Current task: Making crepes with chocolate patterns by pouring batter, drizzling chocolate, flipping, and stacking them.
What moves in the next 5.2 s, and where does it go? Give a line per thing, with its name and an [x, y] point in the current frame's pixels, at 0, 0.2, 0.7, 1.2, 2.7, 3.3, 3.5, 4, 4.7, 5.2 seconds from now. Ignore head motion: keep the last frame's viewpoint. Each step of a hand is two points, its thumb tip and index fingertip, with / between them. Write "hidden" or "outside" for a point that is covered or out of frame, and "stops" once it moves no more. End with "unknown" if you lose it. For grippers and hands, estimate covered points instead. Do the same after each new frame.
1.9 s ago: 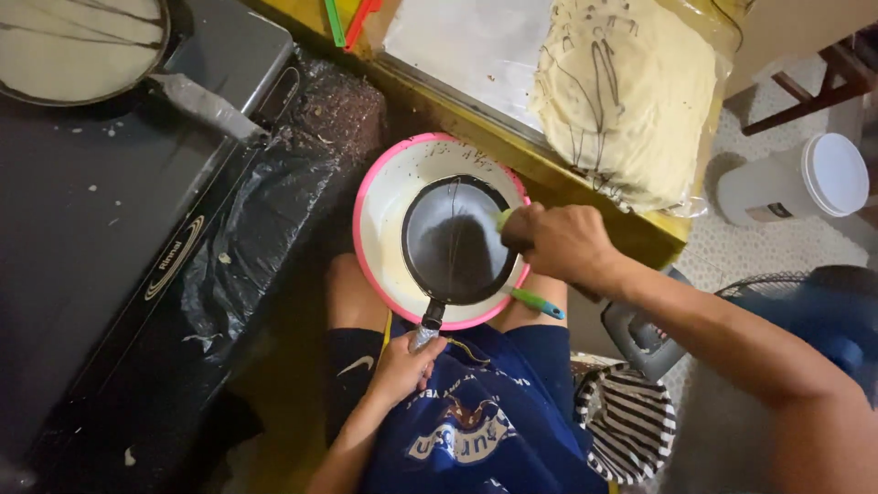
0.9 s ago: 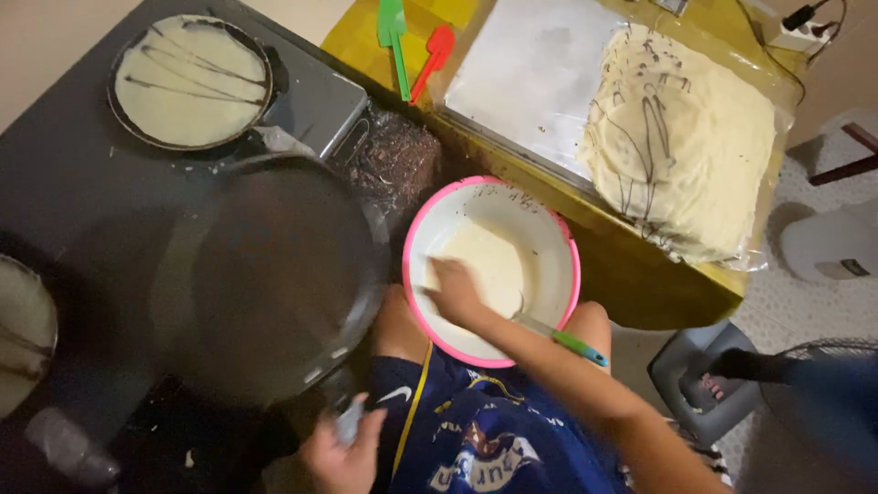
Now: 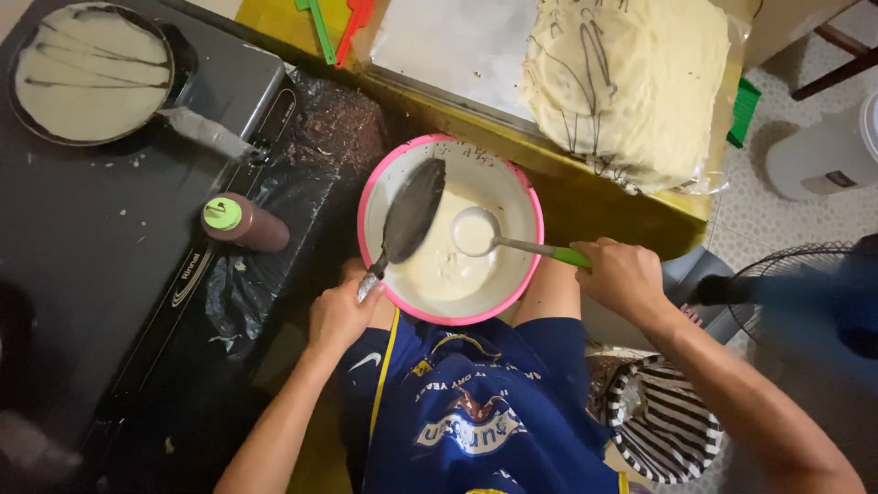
black frying pan with foil-wrapped handle: [413, 210] [428, 215] [398, 198] [418, 163] [449, 226] [443, 227] [440, 216] [409, 209] [91, 73] [100, 76]
black frying pan with foil-wrapped handle: [93, 74] [93, 74] [93, 74] [93, 74] [93, 74] [93, 74] [93, 74] [90, 76] [436, 53] [636, 30]
metal ladle with green handle: [519, 244] [492, 231] [481, 183] [482, 216] [519, 201] [510, 275] [506, 276] [514, 280] [525, 285] [525, 285]
crepe with chocolate lines: [92, 74] [92, 74] [92, 74] [92, 74] [92, 74] [92, 74] [92, 74] [87, 76] [435, 52] [516, 74]
left hand: [387, 286]/[363, 299] [394, 281]/[387, 301] [376, 273]/[384, 299] [433, 280]/[431, 294] [418, 307]/[412, 326] [387, 295]/[368, 314] [378, 289]/[370, 306] [415, 296]/[412, 314] [195, 115]/[225, 133] [250, 145]/[291, 165]
right hand: [576, 272]/[581, 253] [565, 271]/[555, 246] [556, 234]/[545, 206] [569, 270]/[555, 243] [566, 261]/[570, 233] [538, 295]/[538, 292] [534, 291]/[550, 279] [198, 122]/[211, 145] [527, 167]/[531, 180] [638, 177]/[662, 134]

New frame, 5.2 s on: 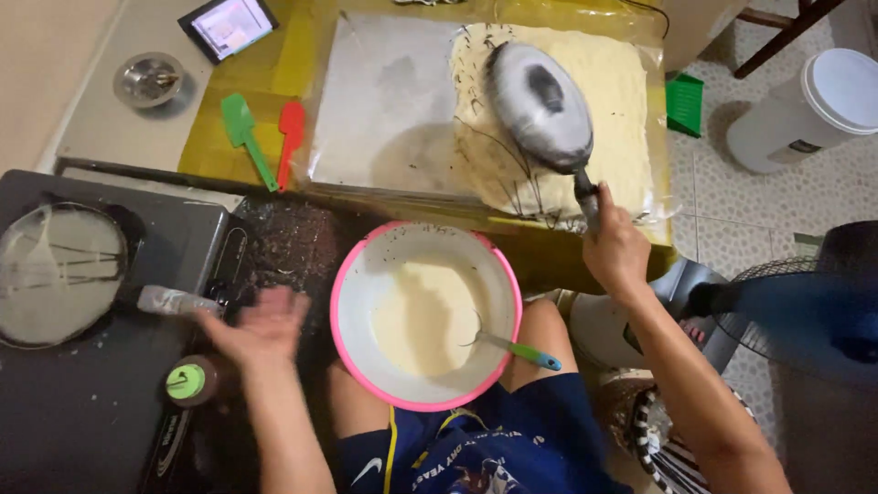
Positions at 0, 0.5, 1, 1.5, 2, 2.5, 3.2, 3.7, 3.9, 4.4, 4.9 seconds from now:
black frying pan with foil-wrapped handle: [539, 107] [484, 112] [138, 385] [183, 459] [420, 341] [355, 339] [230, 387] [380, 326] [383, 324] [385, 319] [370, 313]
chocolate squeeze bottle with green cap: [199, 380] [199, 380] [235, 371] [273, 361] [465, 335] [424, 296] [290, 350] [203, 384] stops
metal ladle with green handle: [510, 346] [510, 346] [510, 346] [510, 346] [510, 346] [510, 346] [510, 346] [493, 325] [502, 328] [443, 341] [424, 329]
crepe with chocolate lines: [442, 177] [508, 166] stops
left hand: [201, 306]/[249, 304] [392, 358]/[382, 337] outside/[283, 473] outside [428, 437]/[423, 456] [380, 451]/[382, 472] outside [369, 421]/[353, 445] [361, 415]/[339, 432] [370, 391]/[374, 419] [376, 404]/[392, 421]
right hand: [585, 232]/[595, 188] [555, 211]/[562, 180] [300, 407]/[304, 395] [273, 389]/[279, 319] [492, 343]/[480, 306] [436, 326]/[447, 269] [398, 346]/[396, 325] [545, 324]/[538, 319] [564, 333]/[559, 322] [537, 350]/[514, 331] [527, 338]/[499, 317]

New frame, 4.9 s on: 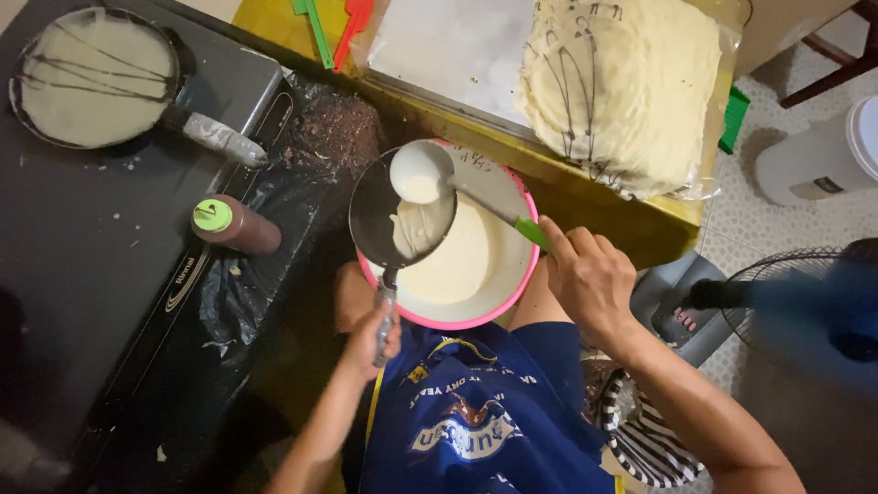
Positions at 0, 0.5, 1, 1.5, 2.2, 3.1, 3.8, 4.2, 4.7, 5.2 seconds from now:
black frying pan with foil-wrapped handle: [402, 207] [455, 195] [475, 227] [435, 214] [433, 231] [83, 218] outside stops
black frying pan with foil-wrapped handle: outside outside outside outside outside outside [496, 146] [594, 83] [539, 30] [155, 264]
metal ladle with green handle: [480, 203] [485, 220] [518, 205] [513, 266] [476, 278] hidden [519, 289] stops
crepe with chocolate lines: outside outside outside outside outside outside [496, 146] [528, 130] [559, 113] [584, 100]
left hand: [386, 298]/[396, 318] [427, 274]/[430, 298] [427, 306]/[417, 326] [382, 296]/[363, 300] [393, 279]/[391, 290] [190, 365]/[214, 367] [2, 407]/[47, 395] unknown
right hand: [563, 250]/[543, 222] [556, 272]/[544, 244] [565, 266]/[563, 235] [551, 290]/[556, 284] [478, 315]/[486, 286] [76, 364]/[48, 366] [558, 250]/[547, 262] [638, 182]/[653, 136] [613, 153]/[615, 110] [367, 308]/[371, 313]

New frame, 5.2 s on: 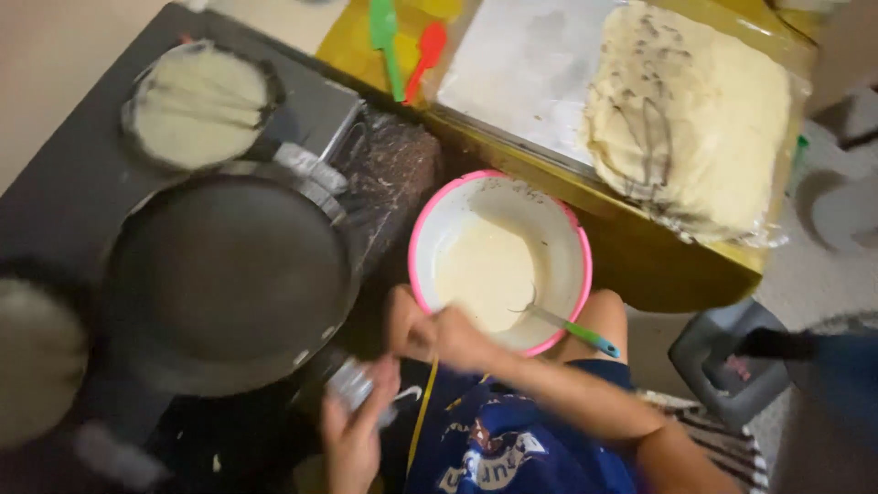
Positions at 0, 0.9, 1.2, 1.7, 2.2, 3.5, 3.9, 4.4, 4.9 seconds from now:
black frying pan with foil-wrapped handle: [226, 281] [206, 298] [110, 344] [326, 294] [494, 272] [420, 265] [464, 257] [485, 248] [459, 244]
chocolate squeeze bottle with green cap: [301, 243] [301, 243] [301, 243] [457, 284] [553, 314] [293, 255] stops
metal ladle with green handle: [565, 325] [565, 325] [565, 325] [565, 325] hidden [539, 312] [576, 292] [542, 271] [541, 236]
left hand: [384, 385]/[367, 366] [331, 415]/[324, 415] [279, 439]/[269, 438] [371, 409]/[364, 424] [477, 374]/[463, 382] [420, 393]/[410, 396] [422, 346]/[394, 355] [450, 307]/[443, 334] [435, 329]/[441, 348]
right hand: [415, 334]/[418, 339] [645, 197]/[649, 202] [376, 296]/[377, 220] [411, 291]/[445, 252] [528, 338]/[532, 327] [583, 331]/[583, 336] [633, 316]/[626, 308] [623, 321]/[610, 296] [634, 290]/[615, 264]

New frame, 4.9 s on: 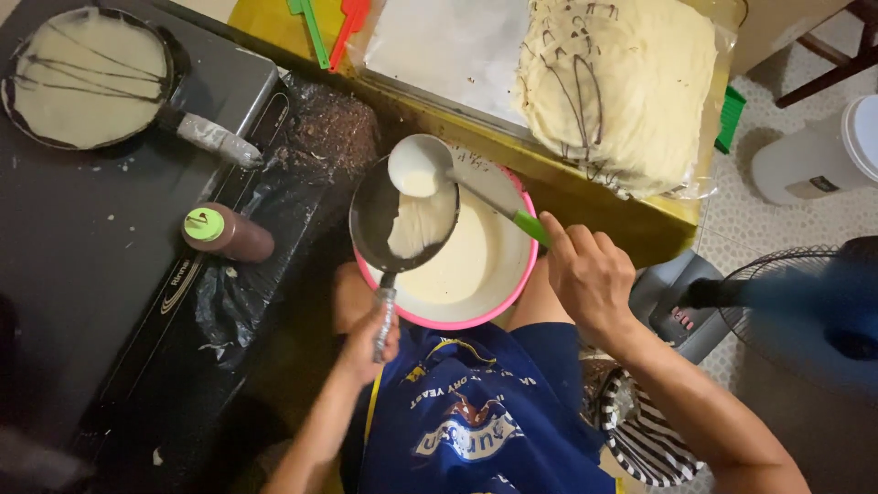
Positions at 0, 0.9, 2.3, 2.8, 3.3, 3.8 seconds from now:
black frying pan with foil-wrapped handle: [89, 78] [89, 78] [89, 78] [92, 76] outside outside
black frying pan with foil-wrapped handle: [403, 213] [454, 224] [413, 210] [391, 193] [80, 44] [130, 52]
metal ladle with green handle: [477, 196] [483, 215] [495, 276] [508, 280] [521, 283] [521, 283]
crepe with chocolate lines: [89, 78] [89, 78] [89, 78] [92, 76] outside hidden
left hand: [384, 300]/[393, 318] [424, 303]/[406, 323] [372, 279]/[363, 284] [391, 290]/[389, 315] [195, 142]/[221, 156] [195, 196]/[255, 159]
right hand: [566, 242]/[546, 217] [546, 270]/[542, 243] [518, 241]/[517, 226] [185, 117]/[191, 153] [463, 110]/[467, 116] [634, 57]/[639, 15]

